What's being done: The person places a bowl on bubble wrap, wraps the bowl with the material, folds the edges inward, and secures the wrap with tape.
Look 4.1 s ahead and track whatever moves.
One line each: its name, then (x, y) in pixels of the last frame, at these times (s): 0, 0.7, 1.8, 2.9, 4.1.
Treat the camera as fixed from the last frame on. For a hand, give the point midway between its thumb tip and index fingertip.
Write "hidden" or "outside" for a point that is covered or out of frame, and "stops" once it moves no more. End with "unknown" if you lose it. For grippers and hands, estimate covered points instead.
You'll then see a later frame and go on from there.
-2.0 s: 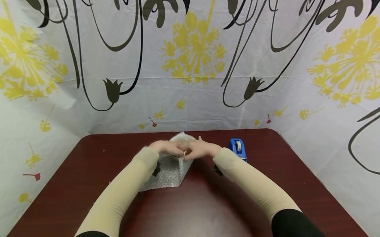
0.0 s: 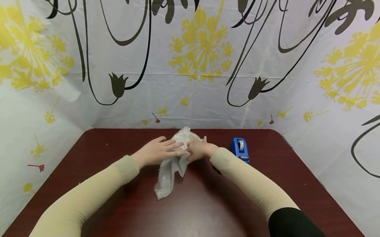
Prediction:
bubble wrap sheet: (177, 158) (186, 149) (186, 142) (184, 141) (183, 142)
left hand: (180, 155) (184, 155) (183, 144) (191, 157) (191, 154)
right hand: (189, 158) (192, 160) (188, 149) (191, 150) (188, 145)

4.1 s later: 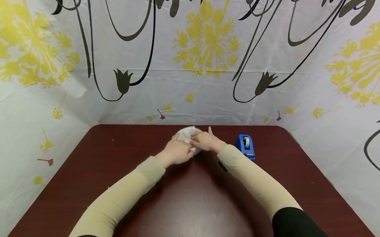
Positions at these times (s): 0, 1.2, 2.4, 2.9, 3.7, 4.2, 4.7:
strip of clear tape: hidden hidden hidden hidden (248, 152) (251, 159) (252, 162)
right hand: (193, 141) (198, 135) (256, 155) (253, 151) (259, 158) (257, 168) (260, 168)

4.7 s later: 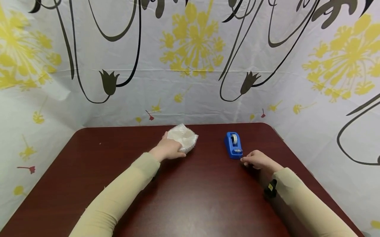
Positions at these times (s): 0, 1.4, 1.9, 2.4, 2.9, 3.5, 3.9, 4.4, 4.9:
strip of clear tape: (240, 157) (182, 132) (183, 136) (184, 137) (183, 134) (184, 135) hidden hidden hidden
left hand: (185, 156) (185, 155) (185, 155) (187, 147) (184, 147) (185, 135) (187, 140) (188, 137) (187, 141)
right hand: (248, 163) (185, 130) (186, 135) (189, 138) (187, 132) (188, 136) (189, 137) stops

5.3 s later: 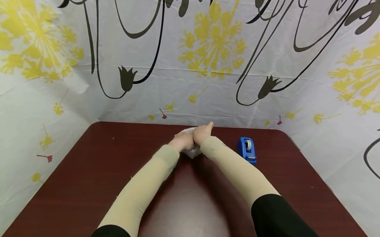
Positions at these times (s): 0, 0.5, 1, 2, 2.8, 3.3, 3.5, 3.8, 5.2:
left hand: (199, 145) (198, 140) (198, 141) (200, 139) (197, 138) (199, 139) (201, 150) (195, 157) (195, 158)
right hand: (202, 139) (201, 138) (202, 136) (205, 138) (217, 140) (247, 143) (257, 148) (259, 154) (255, 152)

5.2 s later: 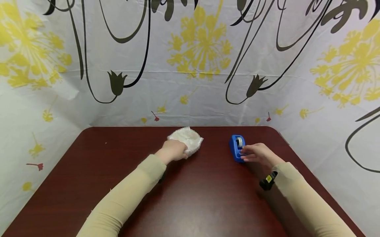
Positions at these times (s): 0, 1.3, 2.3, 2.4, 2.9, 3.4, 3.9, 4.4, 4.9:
strip of clear tape: (242, 149) (245, 160) (240, 151) (229, 146) (190, 136) (184, 141) (184, 142) hidden hidden
right hand: (246, 149) (253, 170) (247, 149) (237, 143) (197, 132) (189, 139) stops

